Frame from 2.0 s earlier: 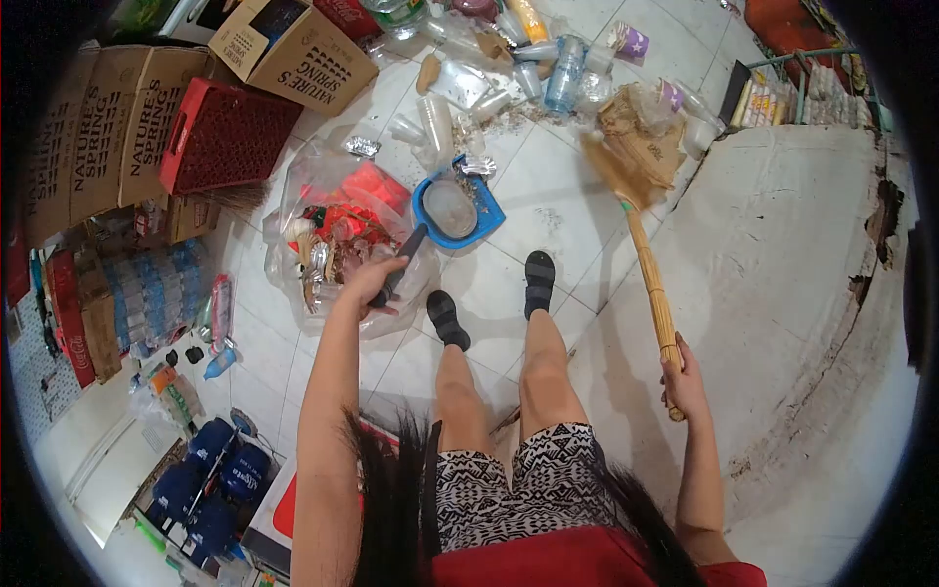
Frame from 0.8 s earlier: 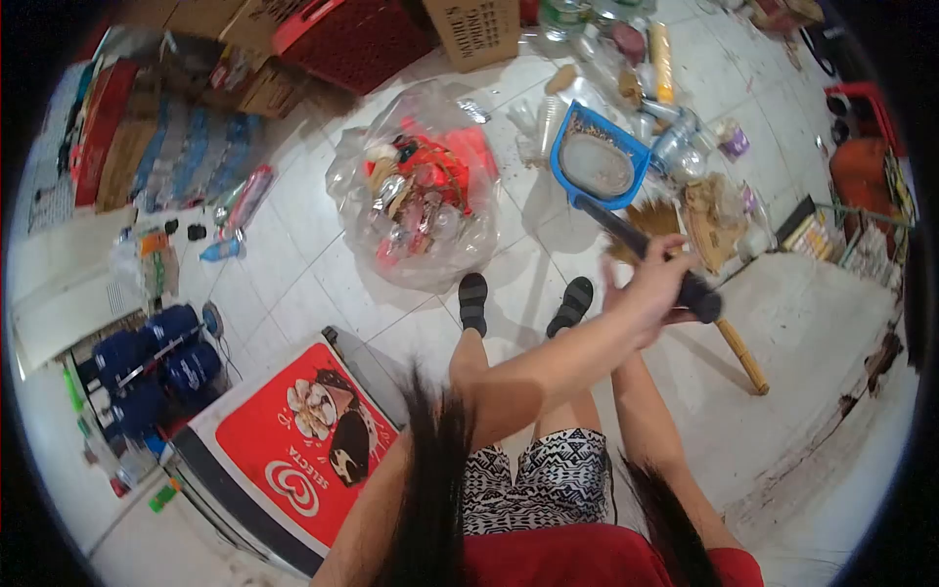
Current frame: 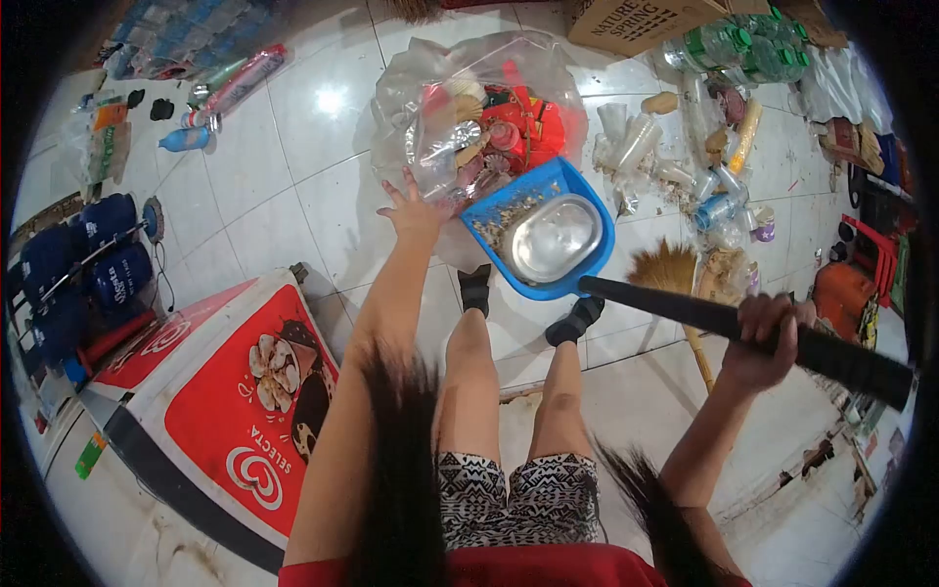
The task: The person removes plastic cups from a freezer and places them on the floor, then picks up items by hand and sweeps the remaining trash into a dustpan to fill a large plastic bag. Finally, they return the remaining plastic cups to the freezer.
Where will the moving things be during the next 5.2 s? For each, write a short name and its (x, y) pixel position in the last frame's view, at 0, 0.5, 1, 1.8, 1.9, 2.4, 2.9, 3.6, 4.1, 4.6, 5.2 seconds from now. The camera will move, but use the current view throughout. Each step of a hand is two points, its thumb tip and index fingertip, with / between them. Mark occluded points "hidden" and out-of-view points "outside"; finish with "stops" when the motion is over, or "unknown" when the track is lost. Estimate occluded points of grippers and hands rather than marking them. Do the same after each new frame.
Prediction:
straw broom with wooden handle: (685, 316) (685, 316) (685, 316) (685, 316) (685, 316) (685, 316) (685, 331) (599, 115) (667, 227) (627, 133) (648, 247)
blue dustpan with long black handle: (546, 242) (451, 131) (435, 154) (662, 294) (695, 322) (791, 330) (728, 302) (683, 272) (671, 265) (681, 267) (679, 287)
large clear plastic trash bag: (477, 125) (478, 148) (474, 131) (485, 148) stops
oval clear plastic container: (555, 239) (485, 106) stops
small brown paper piece: (660, 103) (660, 103) (660, 103) (660, 103) (660, 103) (660, 103) (660, 103) (660, 103) (687, 123) (717, 311) (717, 311)
left hand: (433, 212)/(430, 196) (412, 203)/(411, 164) (412, 161)/(414, 118) (486, 258)/(488, 215) (557, 284)/(557, 231) (784, 331)/(773, 329) (702, 344)/(705, 339) (659, 359)/(661, 347) (642, 353)/(644, 342) (653, 354)/(656, 340) (640, 386)/(646, 378)
right hand: (791, 322)/(789, 324) outside outside (888, 215)/(888, 214) (851, 273)/(854, 270) (719, 348)/(747, 323) (719, 428)/(725, 419) (702, 222)/(690, 229) (723, 304)/(709, 304) (714, 218)/(699, 211) (717, 362)/(705, 357)

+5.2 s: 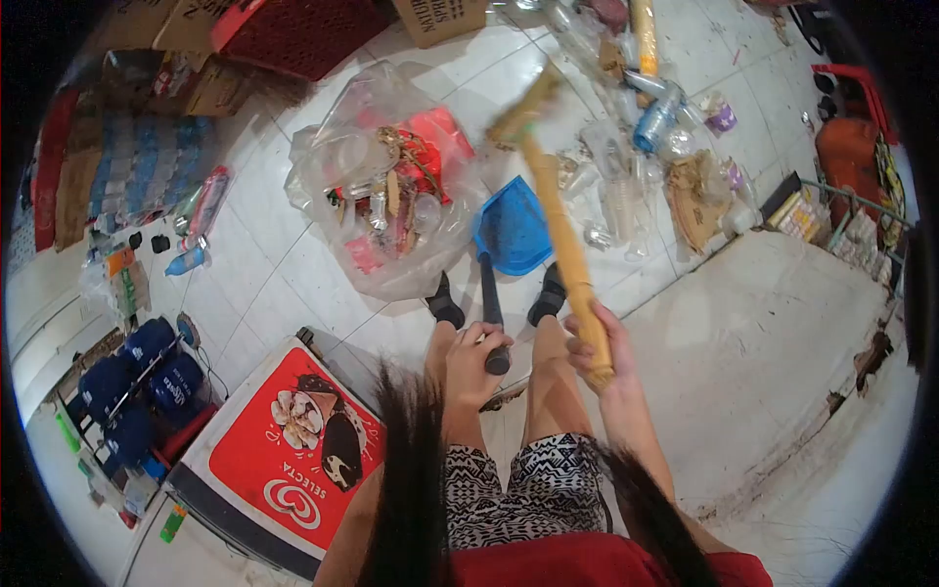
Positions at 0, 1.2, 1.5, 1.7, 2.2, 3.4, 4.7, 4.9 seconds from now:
straw broom with wooden handle: (549, 198) (695, 310) (669, 321) (664, 319) (661, 316) (663, 300) (680, 283) (674, 296)
blue dustpan with long black handle: (511, 232) (475, 256) (513, 233) (520, 224) (523, 221) (604, 217) (570, 215) (530, 231)
small brown paper piece: (591, 235) (591, 235) (591, 235) (591, 235) (591, 235) (591, 235) (572, 228) (546, 239)
clear plastic cup: (580, 110) (580, 110) (580, 110) (580, 110) (580, 110) (580, 110) (543, 195) (526, 193)
left hand: (505, 351)/(505, 341) (531, 292)/(531, 277) (569, 249)/(581, 235) (568, 215)/(568, 199) (589, 215)/(591, 196) (571, 203)/(561, 189) (460, 355)/(468, 359) (389, 452)/(410, 436)
right hand: (593, 296)/(578, 295) (673, 392)/(666, 388) (675, 369)/(666, 367) (668, 361)/(662, 362) (669, 355)/(661, 349) (655, 421)/(673, 384) (661, 419)/(685, 384) (661, 387)/(675, 364)

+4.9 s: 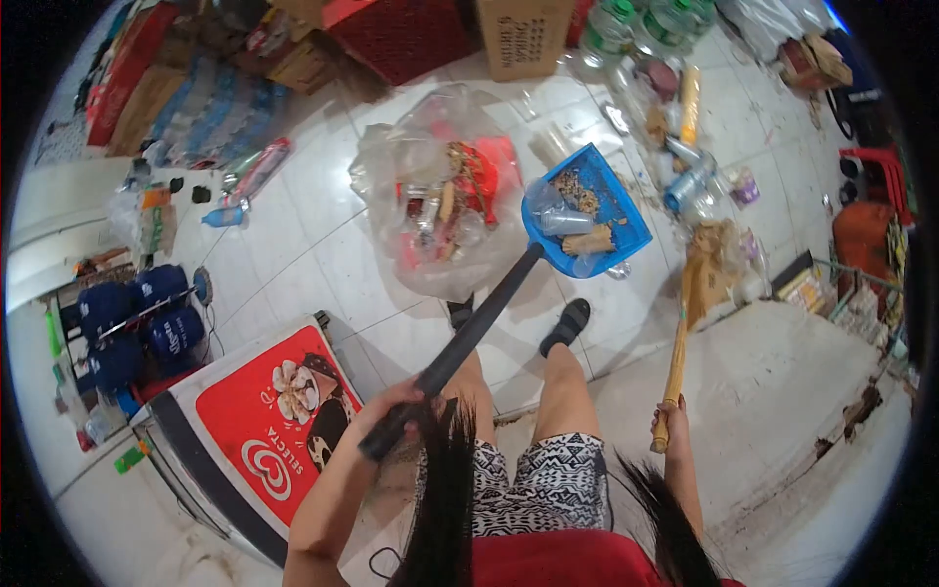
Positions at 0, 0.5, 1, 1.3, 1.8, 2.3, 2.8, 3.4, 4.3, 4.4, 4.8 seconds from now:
straw broom with wooden handle: (681, 335) (646, 330) (642, 313) (637, 279) (544, 196) (499, 114) (598, 206) (669, 184) (654, 283) (648, 285) (696, 291)
blue dustpan with long black handle: (582, 217) (374, 194) (359, 175) (360, 158) (222, 157) (283, 126) (439, 64) (531, 192) (595, 233) (605, 226) (605, 215)
stack of clear plastic cups: (552, 147) (552, 147) (552, 147) (552, 147) (552, 147) (552, 147) (552, 147) (552, 147) (552, 147) (607, 213) (575, 214)
small brown paper piece: (587, 241) (383, 208) hidden hidden hidden (465, 186) stops
clear plastic cup: (566, 222) (391, 188) (450, 222) stops
left hand: (422, 384)/(441, 380) (368, 376)/(352, 345) (399, 391)/(372, 357) (401, 404)/(369, 371) (289, 390)/(298, 366) (290, 384)/(293, 358) (342, 345)/(339, 299) (489, 359)/(489, 332) (551, 222)/(551, 233) (555, 210)/(558, 222) (562, 200)/(562, 209)
right hand: (661, 406)/(675, 391) (644, 377)/(648, 375) (645, 379)/(652, 368) (664, 392)/(669, 374) (637, 369)/(644, 335) (536, 154)/(534, 163) (633, 276)/(622, 283) (671, 321)/(690, 299) (630, 346)/(648, 329) (626, 359)/(645, 336) (679, 402)/(696, 369)

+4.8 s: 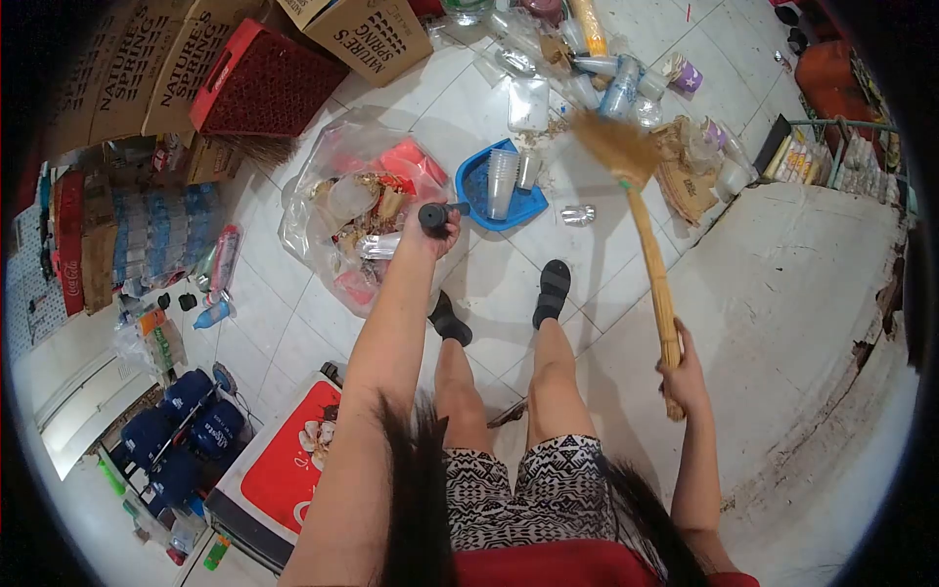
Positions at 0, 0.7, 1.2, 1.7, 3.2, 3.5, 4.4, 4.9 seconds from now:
straw broom with wooden handle: (643, 227) (533, 241) (637, 244) (608, 269) (430, 125) (511, 163) (565, 161) (562, 202)
blue dustpan with long black handle: (496, 189) (470, 206) (410, 204) (272, 282) (211, 171) (288, 128) (473, 172) (469, 219)
stack of clear plastic cups: (500, 182) (500, 182) (477, 170) (320, 248) (362, 236) stops
flat clear plastic tray: (528, 104) (528, 104) (528, 104) (528, 104) (528, 104) (577, 138) (606, 161) (606, 161)
single clear plastic cup: (528, 169) (499, 154) (465, 139) (349, 153) hidden hidden hidden hidden
left hand: (441, 197)/(445, 206) (461, 255)/(461, 260) (371, 415)/(388, 377) (345, 443)/(313, 414) (276, 423)/(256, 388) (306, 401)/(285, 364) (447, 343)/(438, 333) (454, 376)/(447, 364)
right hand: (660, 367)/(673, 318) (588, 380)/(597, 329) (656, 382)/(677, 337) (628, 362)/(647, 327) (471, 153)/(464, 158) (563, 238)/(548, 232) (623, 259)/(597, 254) (616, 263)/(600, 262)

